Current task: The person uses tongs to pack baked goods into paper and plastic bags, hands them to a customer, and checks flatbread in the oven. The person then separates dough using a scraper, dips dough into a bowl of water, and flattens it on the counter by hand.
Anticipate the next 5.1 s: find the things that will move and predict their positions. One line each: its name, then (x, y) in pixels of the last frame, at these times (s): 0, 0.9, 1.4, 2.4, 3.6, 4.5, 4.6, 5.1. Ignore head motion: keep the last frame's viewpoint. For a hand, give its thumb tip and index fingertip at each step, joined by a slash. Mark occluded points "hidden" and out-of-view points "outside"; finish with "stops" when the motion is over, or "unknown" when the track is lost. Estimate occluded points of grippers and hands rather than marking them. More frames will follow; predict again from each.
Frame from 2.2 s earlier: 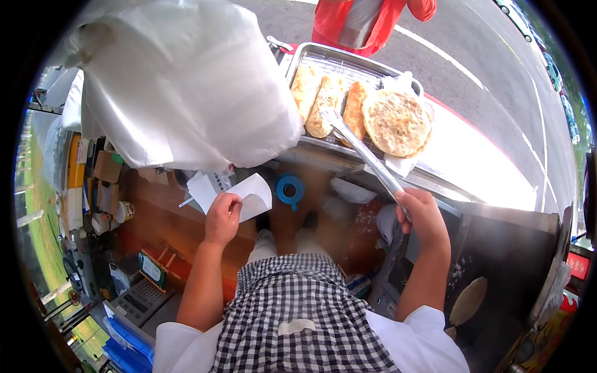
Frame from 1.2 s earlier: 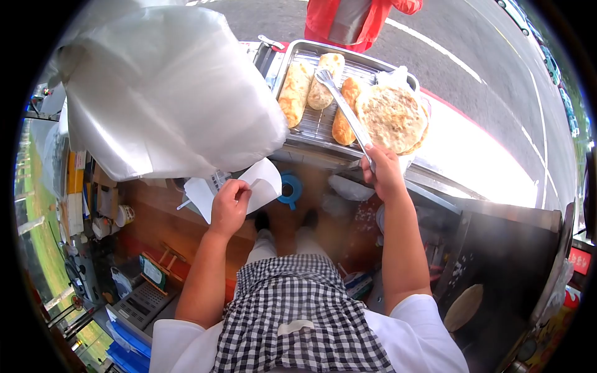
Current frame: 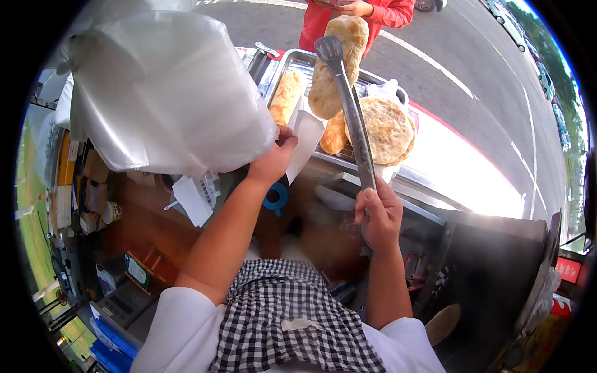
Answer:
metal tongs: (353, 117) (364, 146) (361, 155) (364, 132) hidden hidden hidden hidden
white paper bag: (304, 142) (320, 121) (316, 120) (283, 116) hidden hidden hidden hidden
long pale baked pastry: (338, 67) (357, 82) (336, 93) (288, 80) hidden hidden hidden hidden
clear plastic bag: hidden hidden hidden hidden (148, 136) (223, 261) (219, 263) (189, 250)
left hand: (297, 140)/(292, 139) (311, 118)/(310, 118) (304, 119)/(303, 117) (282, 104)/(277, 97) (177, 158)/(161, 143) (218, 274)/(224, 272) (214, 264)/(218, 266) (175, 255)/(197, 233)
right hand: (369, 190)/(364, 170) (371, 216)/(375, 196) (368, 228)/(369, 210) (369, 186)/(367, 175) (274, 213)/(296, 194) (225, 250)/(233, 229) (221, 254)/(224, 237) (233, 241)/(232, 239)

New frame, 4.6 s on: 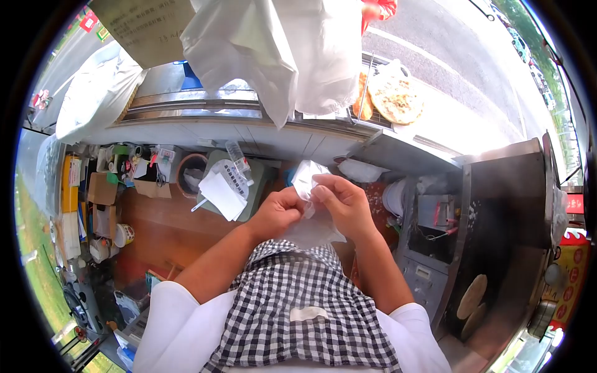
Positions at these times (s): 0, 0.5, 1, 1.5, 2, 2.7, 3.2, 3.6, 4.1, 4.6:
stack of round flatbreads: (396, 97) (396, 97) (396, 97) (396, 97) (396, 97) (396, 97) (396, 97) (390, 99) (417, 92) (391, 93)
clear plastic bag: (312, 205) (276, 201) (294, 192) (343, 172) (360, 182) (411, 158) (438, 120) (426, 114) (429, 113) (412, 86)
left hand: (301, 214)/(307, 213) (268, 203)/(278, 187) (218, 148)/(223, 149) (306, 157)/(310, 162) (362, 191)/(366, 174) (366, 97)/(383, 109) (436, 149)/(438, 166) (430, 134)/(436, 146) (390, 75)/(397, 81) (425, 43)/(419, 50)
right hand: (322, 188)/(318, 174) (324, 180)/(316, 184) (335, 177)/(334, 178) (359, 179)/(366, 186) (363, 187)/(364, 176) (440, 169)/(422, 159) (436, 98)/(430, 98) (417, 95)/(418, 95) (456, 104)/(454, 94) (442, 97)/(435, 97)

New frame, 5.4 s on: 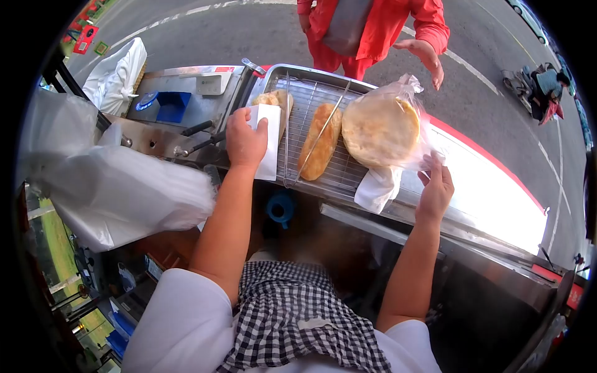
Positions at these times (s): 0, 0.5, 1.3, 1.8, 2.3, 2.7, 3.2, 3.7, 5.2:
white paper bag: (267, 142) (268, 130) (393, 110) (373, 132) (362, 160) (314, 13) stops
long pale baked pastry: (267, 101) (274, 86) (439, 66) (398, 90) (376, 123) hidden hidden hidden hidden
clear plastic bag: (387, 126) (389, 133) (450, 62) stops
clear plastic bag: hidden hidden hidden hidden hidden hidden hidden (144, 148) (312, 261)
left hand: (264, 119)/(251, 111) (261, 110)/(258, 110) (398, 82)/(395, 78) (371, 115)/(369, 112) (360, 147)/(359, 136) (174, 263)/(160, 254) (125, 210)/(112, 199) (164, 162)/(154, 159) (309, 235)/(312, 219)
right hand: (437, 158)/(428, 155) (424, 169)/(419, 165) (441, 171)/(436, 167) (419, 179)/(416, 176) (411, 191)/(409, 186) (357, 206)/(355, 197) (261, 242)/(264, 232) (269, 267)/(271, 256) (332, 281)/(357, 234)

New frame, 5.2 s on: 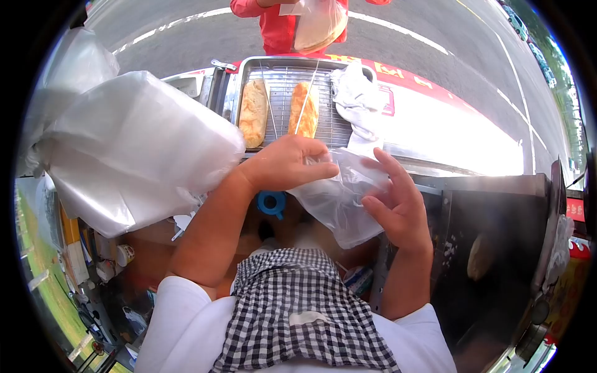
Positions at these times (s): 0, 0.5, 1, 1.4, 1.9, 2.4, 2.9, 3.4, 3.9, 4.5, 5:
stack of round flatbreads: (320, 30) (320, 30) (320, 30) (320, 30) (320, 30) (320, 30) (278, 14) (286, 33) (299, 15) outside (441, 26)
clear plastic bag: (320, 23) (320, 23) (320, 23) (320, 23) (320, 23) (320, 23) outside (289, 19) (301, 7) outside (440, 23)
clear plastic bag: (343, 194) (342, 170) (334, 127) (329, 129) (305, 102) (294, 52) (281, 38) (312, 32) (309, 16) outside (440, 24)
left hand: (334, 170)/(329, 162) (332, 137)/(331, 144) (272, 80)/(285, 89) (333, 124)/(326, 99) (248, 82)/(254, 86) (223, 26)/(234, 24) (216, 22)/(228, 25) outside outside outside (311, 28)/(316, 29)
right hand: (368, 203)/(376, 152) (386, 158)/(406, 140) (391, 129)/(393, 135) (335, 123)/(348, 93) (357, 68)/(349, 69) (335, 18)/(325, 20) (339, 8)/(334, 11) outside outside (397, 0)/(397, 0) (409, 64)/(408, 62)

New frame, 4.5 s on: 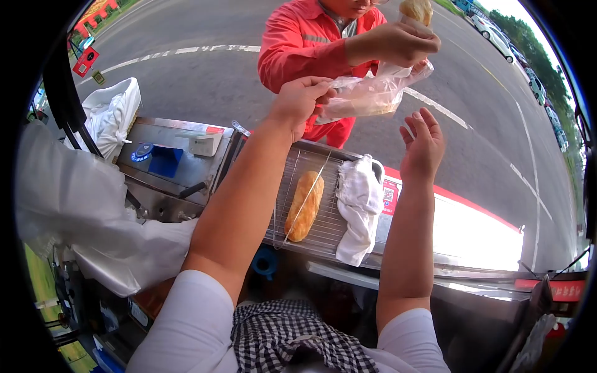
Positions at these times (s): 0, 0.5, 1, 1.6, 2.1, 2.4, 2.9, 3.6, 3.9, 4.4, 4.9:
stack of round flatbreads: (364, 104) (458, 140) hidden hidden hidden hidden hidden hidden hidden hidden hidden
clear plastic bag: (366, 99) (458, 138) hidden hidden hidden hidden hidden hidden hidden hidden hidden
clear plastic bag: (368, 97) (458, 138) (458, 138) hidden hidden hidden hidden hidden hidden hidden hidden
left hand: (327, 83)/(332, 83) (320, 144)/(326, 141) (268, 257)/(273, 250) (186, 307)/(189, 300) (182, 320)/(184, 313) (200, 335)/(201, 325) (196, 332)/(199, 321) (181, 312)/(180, 308) (182, 326)/(181, 327) (179, 288)/(179, 282) (173, 201)/(174, 186)
right hand: (418, 114)/(419, 109) (413, 184)/(414, 178) (392, 231)/(394, 221) (304, 296)/(306, 287) (235, 310)/(239, 300) (249, 326)/(254, 314) (253, 347)/(261, 338) (275, 358)/(279, 356) (295, 359)/(295, 359) (288, 360)/(289, 358) (266, 362)/(267, 363)

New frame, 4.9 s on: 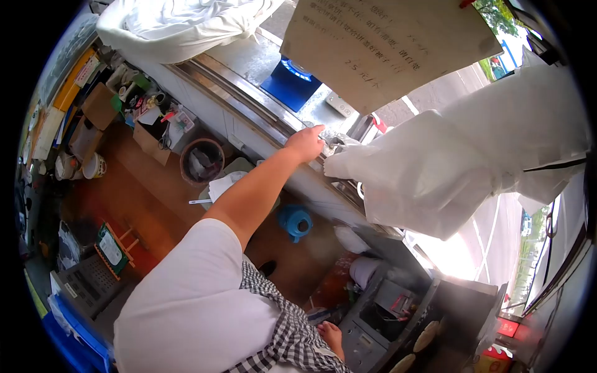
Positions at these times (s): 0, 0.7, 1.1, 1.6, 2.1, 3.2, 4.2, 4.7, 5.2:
left hand: (321, 142)/(322, 128) (340, 125)/(338, 116) (290, 183)/(288, 172) (244, 251)/(242, 239) (233, 273)/(228, 269) (239, 244)/(238, 243) (250, 264)/(249, 265) (232, 270)/(230, 271) (204, 280)/(202, 282)
right hand: (324, 322)/(322, 323) (312, 333)/(310, 334) (308, 330)/(305, 330) (308, 322)/(307, 322) (300, 342)/(298, 341) (281, 349)/(276, 348) (289, 353)/(280, 352) (302, 344)/(299, 343) (306, 335)/(303, 337)

